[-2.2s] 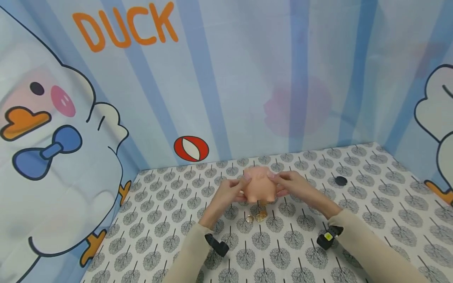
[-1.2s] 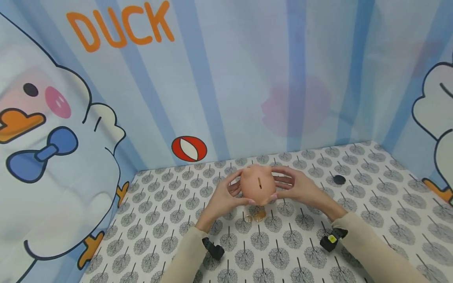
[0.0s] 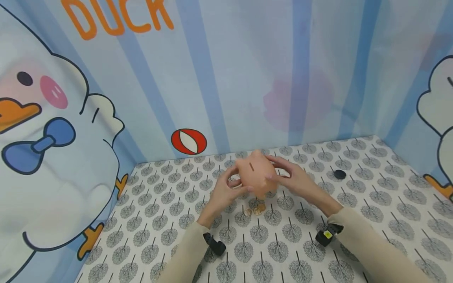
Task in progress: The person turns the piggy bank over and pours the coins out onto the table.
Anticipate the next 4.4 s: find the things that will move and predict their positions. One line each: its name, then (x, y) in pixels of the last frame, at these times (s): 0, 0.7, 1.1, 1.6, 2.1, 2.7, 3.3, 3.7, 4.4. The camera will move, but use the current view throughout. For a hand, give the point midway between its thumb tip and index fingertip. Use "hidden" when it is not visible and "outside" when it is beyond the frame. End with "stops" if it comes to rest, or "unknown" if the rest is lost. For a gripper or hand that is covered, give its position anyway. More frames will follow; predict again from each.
pink piggy bank: (256, 174) (259, 181) (257, 180) (259, 184) (258, 180) (256, 178) (255, 176) (257, 177) (257, 180)
right hand: (263, 165) (262, 177) (263, 173) (263, 176) (264, 176) (264, 174) (262, 173) (264, 173) (266, 174)

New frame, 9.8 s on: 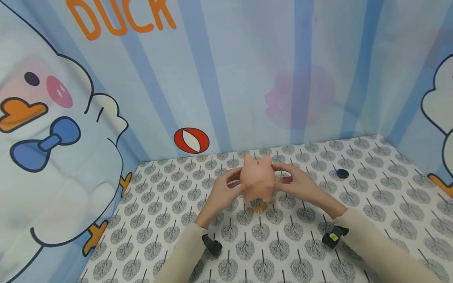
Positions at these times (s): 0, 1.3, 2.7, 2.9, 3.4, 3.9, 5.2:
pink piggy bank: (258, 178) (259, 179) (274, 177) (279, 175) (291, 170) (305, 165) (313, 166)
left hand: (247, 172) (250, 178) (264, 173) (269, 171) (279, 165) (293, 161) (300, 162)
right hand: (265, 172) (267, 175) (280, 171) (285, 169) (296, 164) (310, 159) (318, 160)

